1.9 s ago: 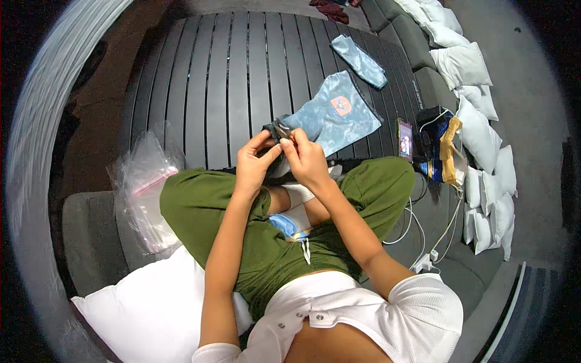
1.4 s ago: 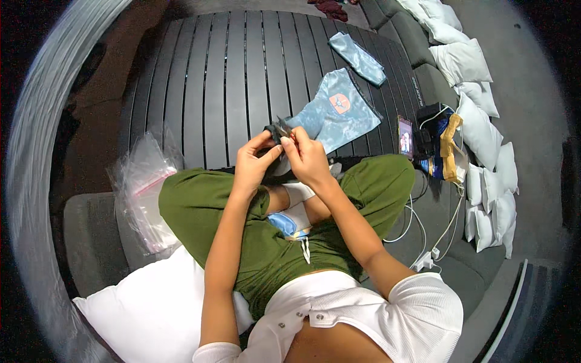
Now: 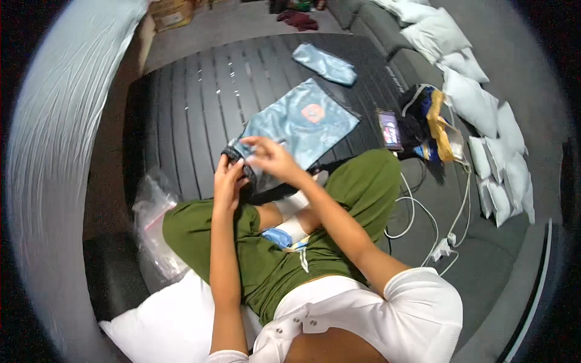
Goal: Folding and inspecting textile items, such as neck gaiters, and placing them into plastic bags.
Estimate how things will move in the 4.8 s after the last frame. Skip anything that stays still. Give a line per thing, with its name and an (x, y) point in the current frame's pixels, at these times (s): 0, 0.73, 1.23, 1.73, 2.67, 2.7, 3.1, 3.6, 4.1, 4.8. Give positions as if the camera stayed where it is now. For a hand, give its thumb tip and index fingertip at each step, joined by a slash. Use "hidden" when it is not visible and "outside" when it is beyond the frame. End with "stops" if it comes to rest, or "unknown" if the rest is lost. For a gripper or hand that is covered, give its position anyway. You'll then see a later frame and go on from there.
reversible light blue and camouflage neck gaiter: (295, 129) (305, 195) (222, 27) (302, 187) (250, 116) (247, 117) (258, 123) (266, 122) (270, 134) (281, 158)
red-handled thread snips: (263, 156) (275, 158) hidden hidden (260, 101) (266, 115) (316, 116) (333, 115) (354, 114) (312, 184)
left hand: (238, 160)/(236, 152) (271, 221)/(252, 169) outside (270, 233)/(261, 223) (205, 138)/(217, 138) (207, 137)/(219, 138) (222, 142)/(222, 153) (207, 133)/(209, 137) (236, 147)/(237, 149) (274, 204)/(275, 190)
right hand: (257, 153)/(250, 143) (261, 178)/(283, 160) unknown

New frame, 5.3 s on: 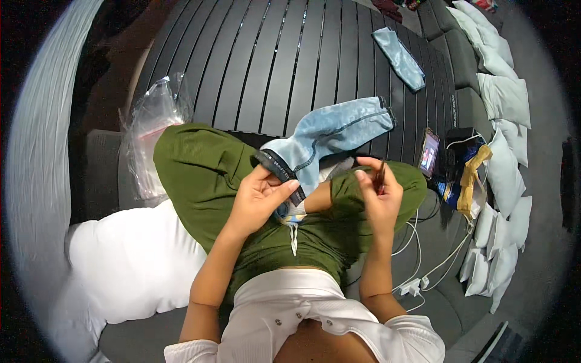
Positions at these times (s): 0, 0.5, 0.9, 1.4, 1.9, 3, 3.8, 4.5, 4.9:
reversible light blue and camouflage neck gaiter: (327, 136) (301, 148) (294, 150) (274, 187) (249, 214) (224, 233) (215, 266) (220, 297) (232, 288)
red-handled thread snips: (380, 177) (403, 167) (419, 160) (437, 152) (388, 167) (372, 209) (347, 260) (323, 305) (458, 251)
left hand: (293, 186)/(291, 159) (255, 190)/(247, 154) (243, 202)/(228, 160) (133, 246)/(104, 192) (125, 229)/(113, 206) (300, 248)/(301, 242) (281, 251)/(284, 269) (298, 309)/(298, 297) (298, 288)/(295, 276)
right hand: (358, 174)/(361, 161) (385, 115)/(390, 115) (387, 116)/(391, 117) (433, 158)/(428, 155) (377, 171)/(376, 164) (334, 225)/(353, 215) (330, 266)/(344, 231) (300, 309)/(307, 287) (454, 239)/(437, 236)

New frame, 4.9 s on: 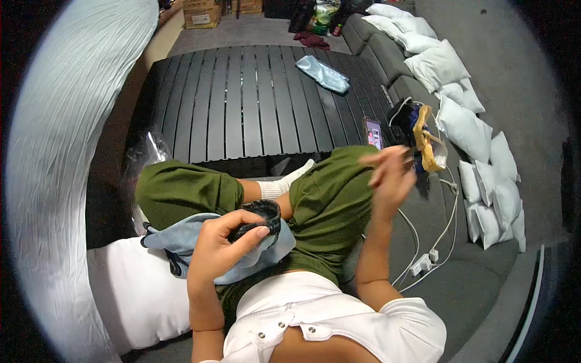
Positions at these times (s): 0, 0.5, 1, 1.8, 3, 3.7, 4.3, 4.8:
reversible light blue and camouflage neck gaiter: (209, 240) (214, 233) (227, 206) (243, 204) (229, 142) (274, 102) (276, 104) (280, 146)
red-handled thread snips: (406, 162) (372, 136) (301, 116) (340, 117) hidden hidden (317, 117) (317, 117)
left hand: (265, 230)/(262, 225) (256, 187)/(256, 188) (253, 154)/(258, 156) (261, 172)/(263, 174) (232, 53)/(232, 53) (230, 138)/(232, 133) (246, 126)/(244, 124) (295, 202)/(291, 199)
right hand: (392, 152)/(379, 162) (377, 119)/(373, 131) (299, 135)/(286, 124) (333, 118)/(331, 126) (297, 106)/(297, 103) (282, 138)/(291, 138) (294, 129)/(294, 123) (288, 144)/(277, 141)

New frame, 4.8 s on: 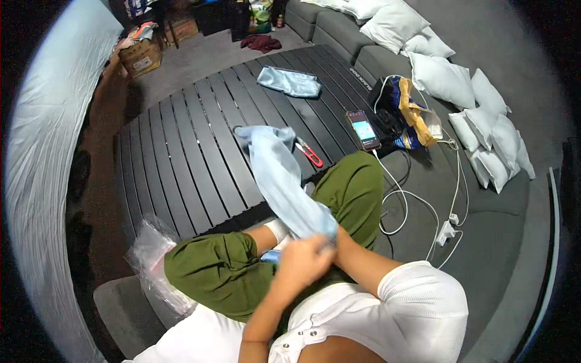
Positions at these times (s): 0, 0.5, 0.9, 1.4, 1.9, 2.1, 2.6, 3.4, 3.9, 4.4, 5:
reversible light blue and camouflage neck gaiter: (286, 186) (268, 178) (250, 164) (238, 166) (253, 158) (243, 158) (246, 172) (254, 154) (251, 153) (262, 149) (250, 154)
left hand: (324, 246)/(319, 242) (229, 160)/(222, 168) (153, 175)/(162, 179) (170, 162)/(171, 169) (187, 164)/(179, 152) (180, 179)/(167, 156) (139, 191)/(126, 167) (199, 164)/(191, 166) (191, 178)/(184, 164) (196, 170)/(182, 159) (177, 166)/(166, 153)
right hand: (291, 174)/(278, 175) (256, 175)/(240, 173) (336, 114)/(319, 120) (293, 149)/(284, 131) (302, 140)/(303, 112) (298, 142)/(302, 111) (322, 103)/(320, 98) (332, 150)/(335, 139) (306, 131)/(315, 123) (217, 185)/(222, 170) (214, 208)/(213, 196)

